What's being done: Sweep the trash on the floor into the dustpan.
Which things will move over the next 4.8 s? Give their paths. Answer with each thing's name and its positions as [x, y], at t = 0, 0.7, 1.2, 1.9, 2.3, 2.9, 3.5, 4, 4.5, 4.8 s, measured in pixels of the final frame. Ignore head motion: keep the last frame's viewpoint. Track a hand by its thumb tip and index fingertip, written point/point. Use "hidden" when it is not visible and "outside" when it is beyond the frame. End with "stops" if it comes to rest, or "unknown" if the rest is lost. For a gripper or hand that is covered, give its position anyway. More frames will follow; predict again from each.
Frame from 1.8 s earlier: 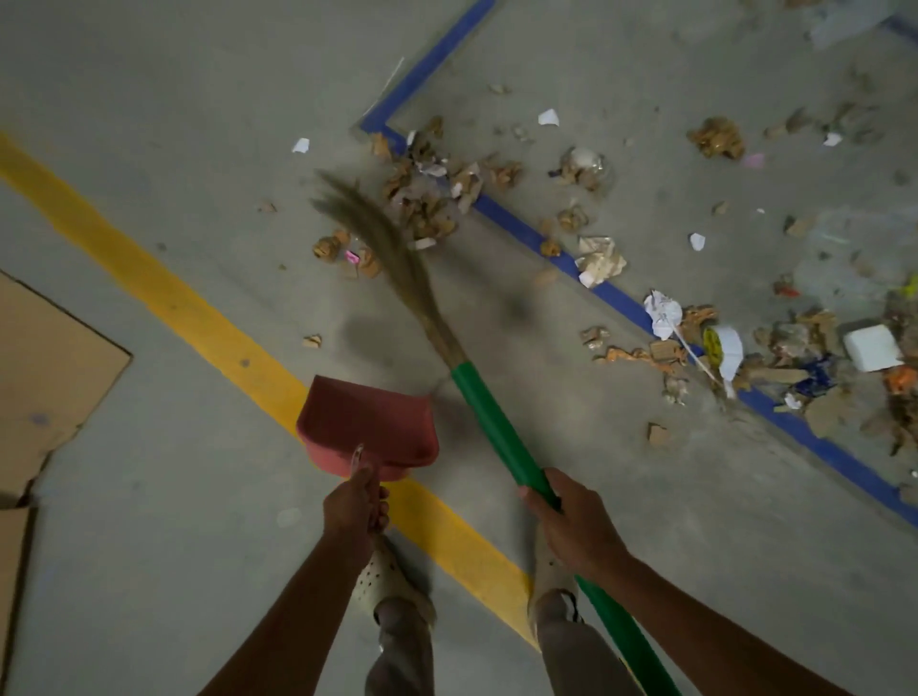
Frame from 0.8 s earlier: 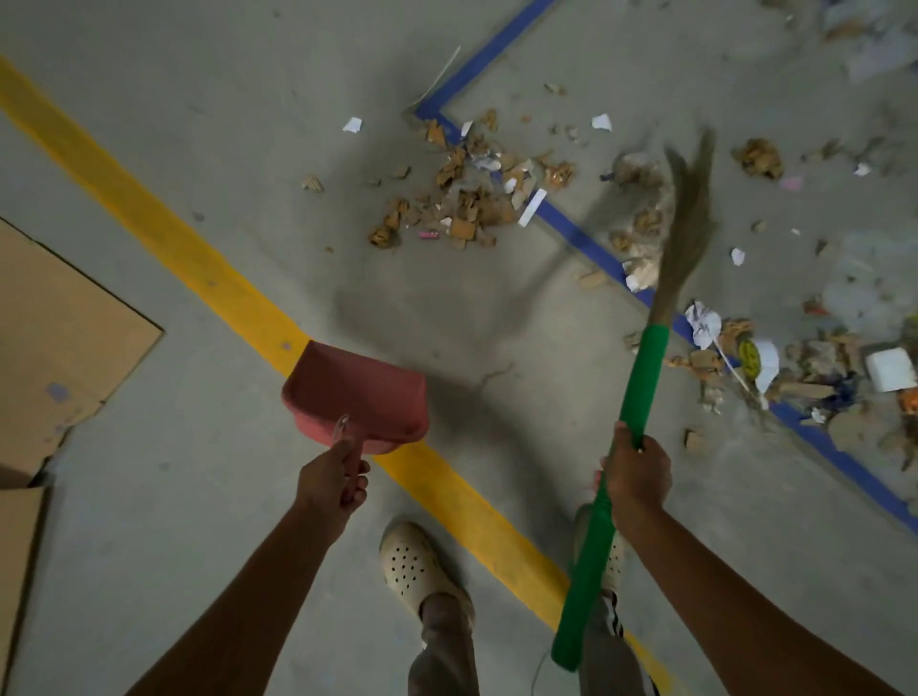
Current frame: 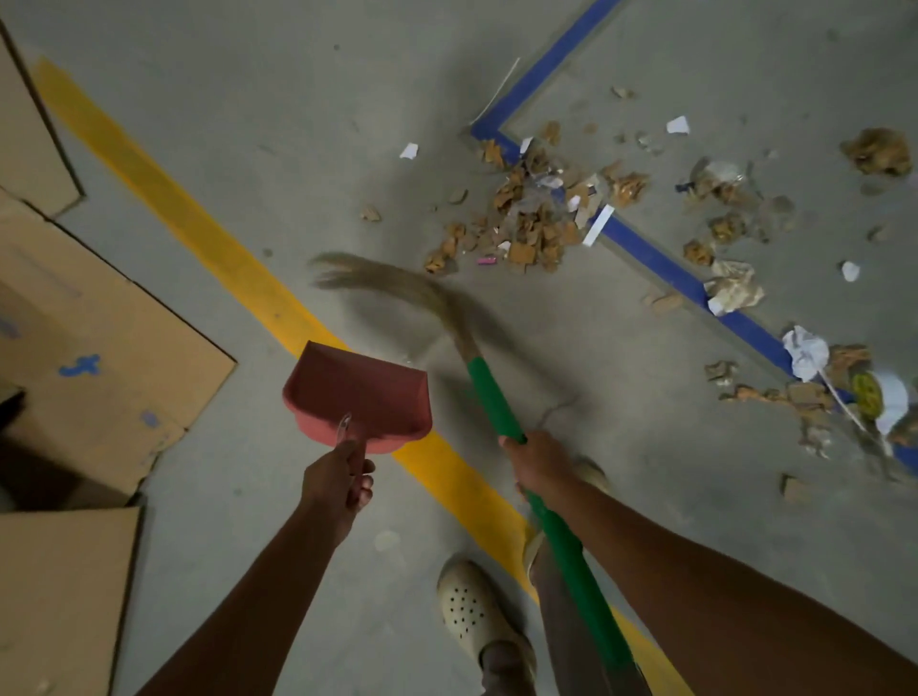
grass broom with green handle: [495, 405] [787, 309] [796, 304] [439, 266] [468, 278] [639, 222] [532, 166] [713, 185] [894, 186] [860, 156]
pink plastic dustpan: [357, 396] [531, 285] [557, 244] [339, 265] [312, 269] [377, 196] [432, 117] [564, 90] [695, 58] [676, 60]
left hand: [358, 444]/[367, 458] [516, 330]/[524, 342] [539, 290]/[546, 301] [334, 305]/[339, 318] [307, 304]/[312, 320] [364, 234]/[366, 245] [415, 157]/[420, 165] [539, 124]/[543, 131] [662, 89]/[663, 97] [644, 92]/[646, 99]
right hand: [499, 435]/[510, 462] [759, 345]/[738, 374] [768, 346]/[750, 372] [446, 323]/[451, 341] [463, 309]/[465, 332] [602, 271]/[581, 293] [529, 202]/[532, 227] [693, 209]/[682, 233] [854, 211]/[819, 234] [814, 190]/[793, 206]

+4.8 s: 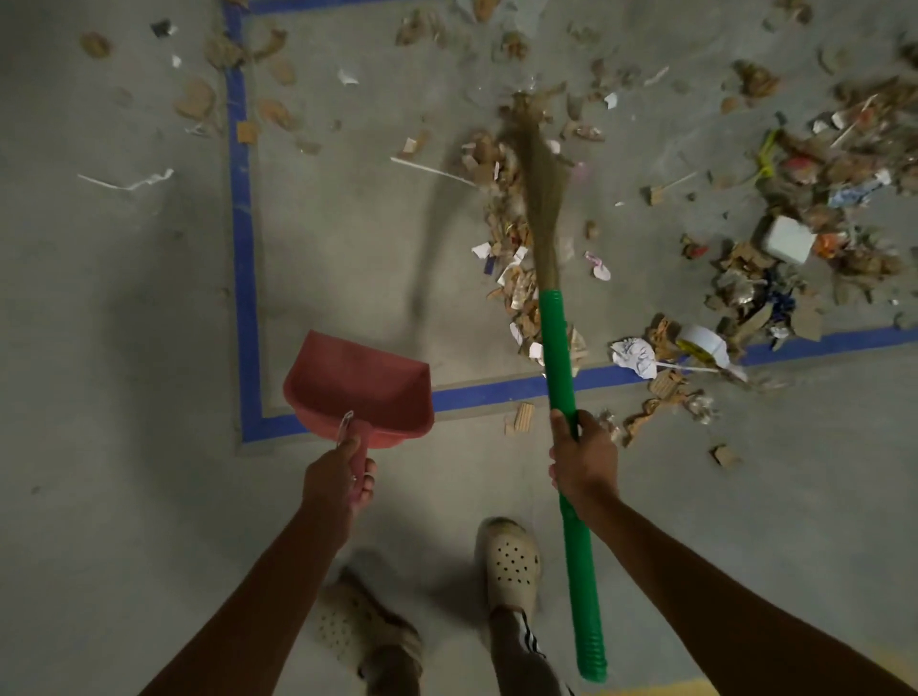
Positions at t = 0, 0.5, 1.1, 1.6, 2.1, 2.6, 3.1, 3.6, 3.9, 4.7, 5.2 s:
grass broom with green handle: [556, 352] [376, 438] [368, 323] [206, 381] [374, 253] [424, 141] [302, 160] [79, 194] [146, 197] [106, 67] [61, 61]
pink plastic dustpan: [359, 389] [266, 424] [132, 399] [86, 388] [127, 284] [185, 175] [141, 173] outside outside outside outside
left hand: [362, 438]/[369, 444] [267, 464]/[273, 477] [142, 440]/[145, 448] [96, 432]/[99, 441] [129, 327]/[131, 333] [183, 220]/[189, 226] [144, 213]/[146, 225] [7, 246]/[8, 247] outside outside outside
right hand: [555, 409]/[553, 426] [397, 475]/[415, 489] [367, 375]/[374, 394] [228, 407]/[246, 422] [373, 280]/[384, 307] [415, 189]/[415, 211] [301, 213]/[307, 230] [91, 229]/[109, 245] [145, 218]/[165, 240] [97, 97]/[112, 119] [66, 83]/[81, 98]

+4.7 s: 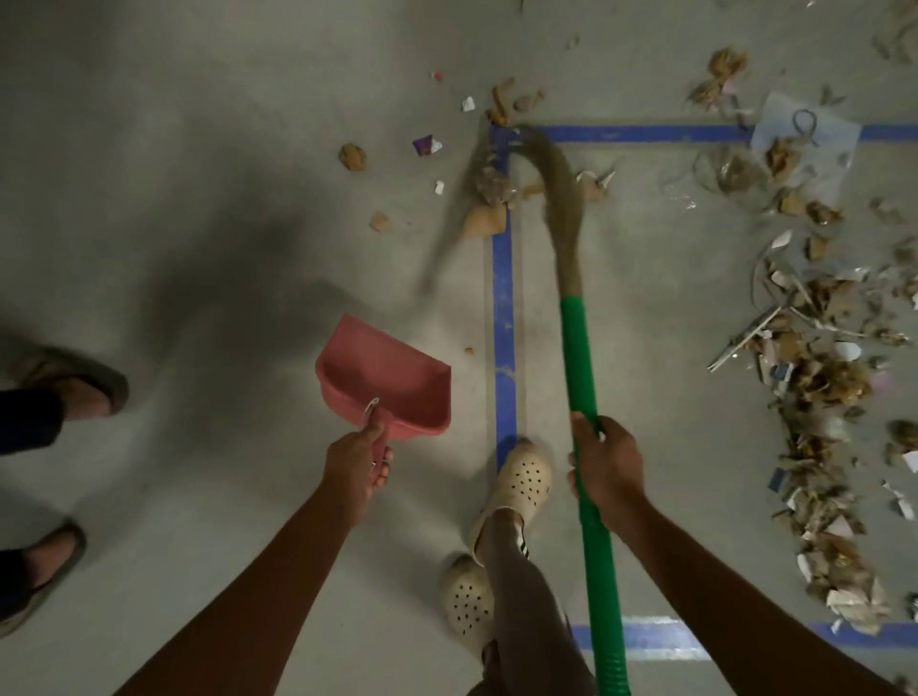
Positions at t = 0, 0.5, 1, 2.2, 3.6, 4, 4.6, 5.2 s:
grass broom with green handle: [578, 366] [479, 310] [556, 278] [369, 224] [433, 102] outside outside outside
pink plastic dustpan: [383, 379] [388, 288] [342, 259] [236, 187] [308, 50] outside outside outside
left hand: [386, 419]/[391, 432] [391, 319]/[393, 325] [339, 284]/[339, 305] [229, 213]/[226, 234] [293, 74]/[292, 95] outside/[245, 10] outside outside
right hand: [577, 412]/[574, 426] [494, 347]/[508, 366] [545, 302]/[538, 329] [360, 253]/[368, 278] [421, 121]/[412, 142] [377, 21]/[368, 48] outside/[371, 5] outside

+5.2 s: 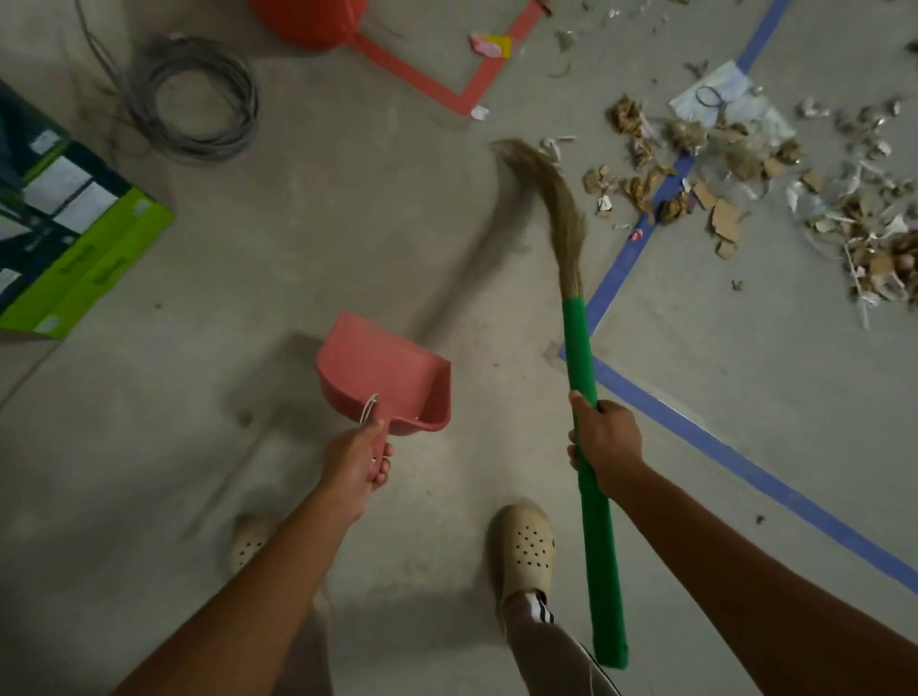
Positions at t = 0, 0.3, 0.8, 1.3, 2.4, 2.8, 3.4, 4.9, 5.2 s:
grass broom with green handle: [579, 359] [504, 380] [426, 392] [562, 320] [638, 187] [607, 18] [559, 107] outside outside
pink plastic dustpan: [383, 376] [332, 354] [274, 296] [331, 250] [425, 89] [422, 0] [422, 1] outside outside
left hand: [383, 418]/[389, 433] [322, 397]/[325, 414] [258, 331]/[257, 354] [306, 287]/[305, 299] [396, 117]/[396, 125] [394, 29]/[394, 38] [400, 26]/[398, 32] outside outside
right hand: [575, 394]/[573, 419] [496, 428]/[501, 445] [412, 436]/[419, 453] [549, 351]/[548, 376] [620, 212]/[600, 238] [581, 64]/[573, 85] [554, 128]/[558, 148] outside outside

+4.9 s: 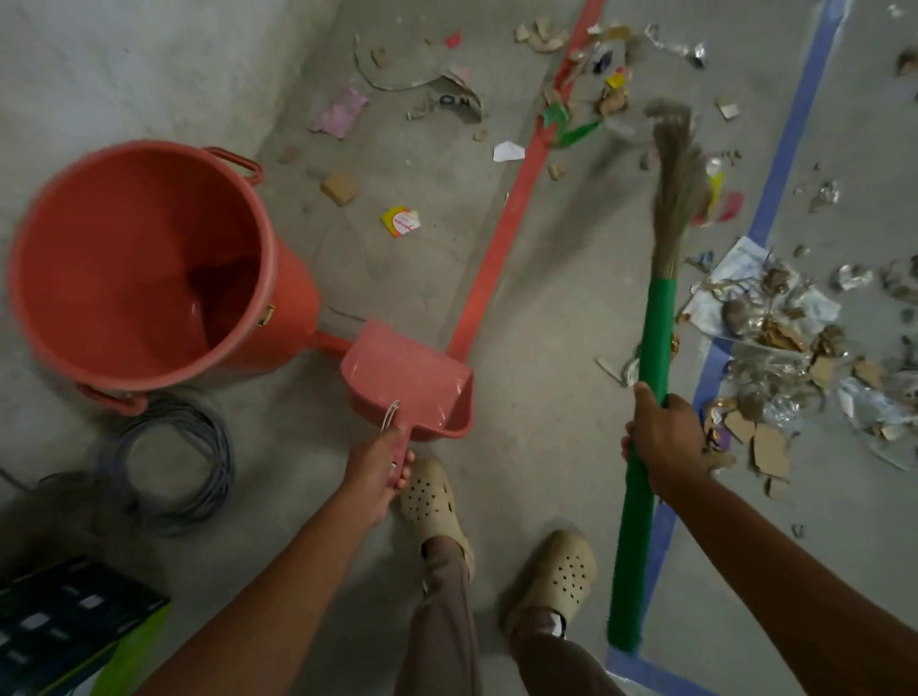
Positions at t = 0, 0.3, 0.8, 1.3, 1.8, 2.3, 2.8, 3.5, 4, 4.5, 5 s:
grass broom with green handle: [656, 344] [512, 308] [485, 288] [737, 197] [712, 148] [499, 124] [520, 142] [700, 87] [549, 14] [635, 45] outside
pink plastic dustpan: [407, 383] [371, 346] [378, 309] [470, 224] [511, 139] [421, 146] [395, 142] [474, 36] outside [469, 12] outside
left hand: [407, 429]/[414, 440] [374, 382]/[379, 403] [378, 336]/[381, 358] [458, 265]/[464, 272] [499, 183]/[508, 189] [424, 184]/[431, 189] [388, 178]/[394, 186] [462, 72]/[467, 82] [423, 44]/[430, 43] [460, 46]/[466, 48] outside
right hand: [643, 383]/[636, 405] [521, 377]/[525, 387] [489, 315]/[498, 338] [719, 233]/[709, 258] [705, 196]/[699, 219] [523, 163]/[532, 183] [519, 167]/[524, 193] [677, 124]/[666, 150] [550, 51]/[550, 73] [628, 64]/[626, 92] [816, 9]/[792, 41]

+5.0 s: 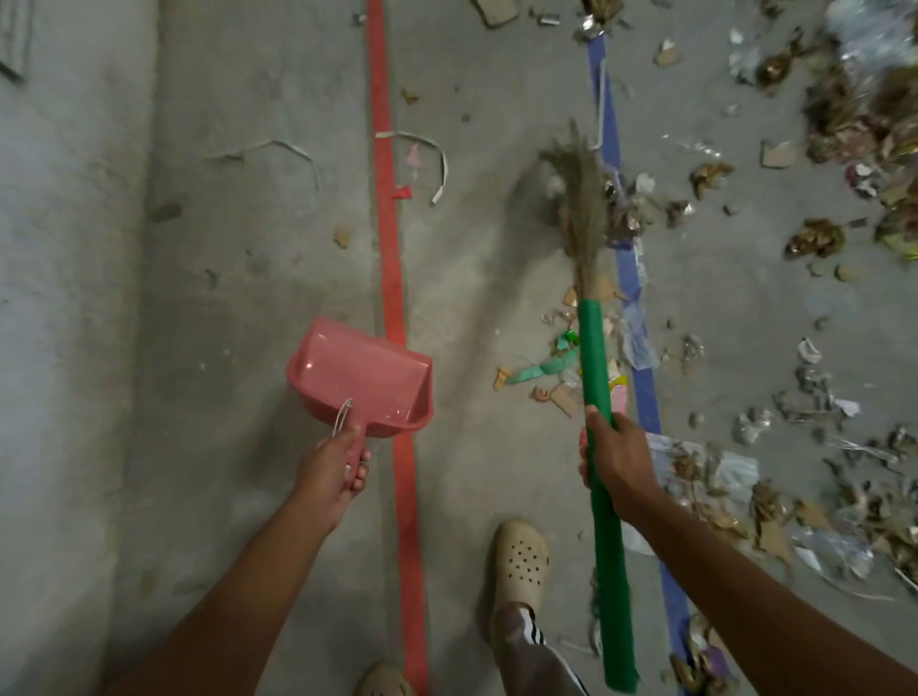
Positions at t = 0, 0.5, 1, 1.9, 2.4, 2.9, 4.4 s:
grass broom with green handle: [595, 373] [463, 403] [429, 421] [564, 410] [532, 393] [572, 436] [572, 418]
pink plastic dustpan: [360, 379] [342, 357] [308, 333] [307, 317] [374, 296] [400, 320] [405, 325]
left hand: [357, 432]/[363, 438] [336, 417]/[341, 420] [307, 390]/[308, 391] [316, 352]/[321, 362] [374, 350]/[379, 351] [401, 374]/[405, 376] [413, 367]/[419, 375]
right hand: [592, 409]/[585, 429] [478, 437]/[483, 452] [444, 465]/[449, 476] [553, 459]/[549, 470] [546, 468]/[541, 481] [583, 485]/[580, 501] [582, 489]/[577, 504]

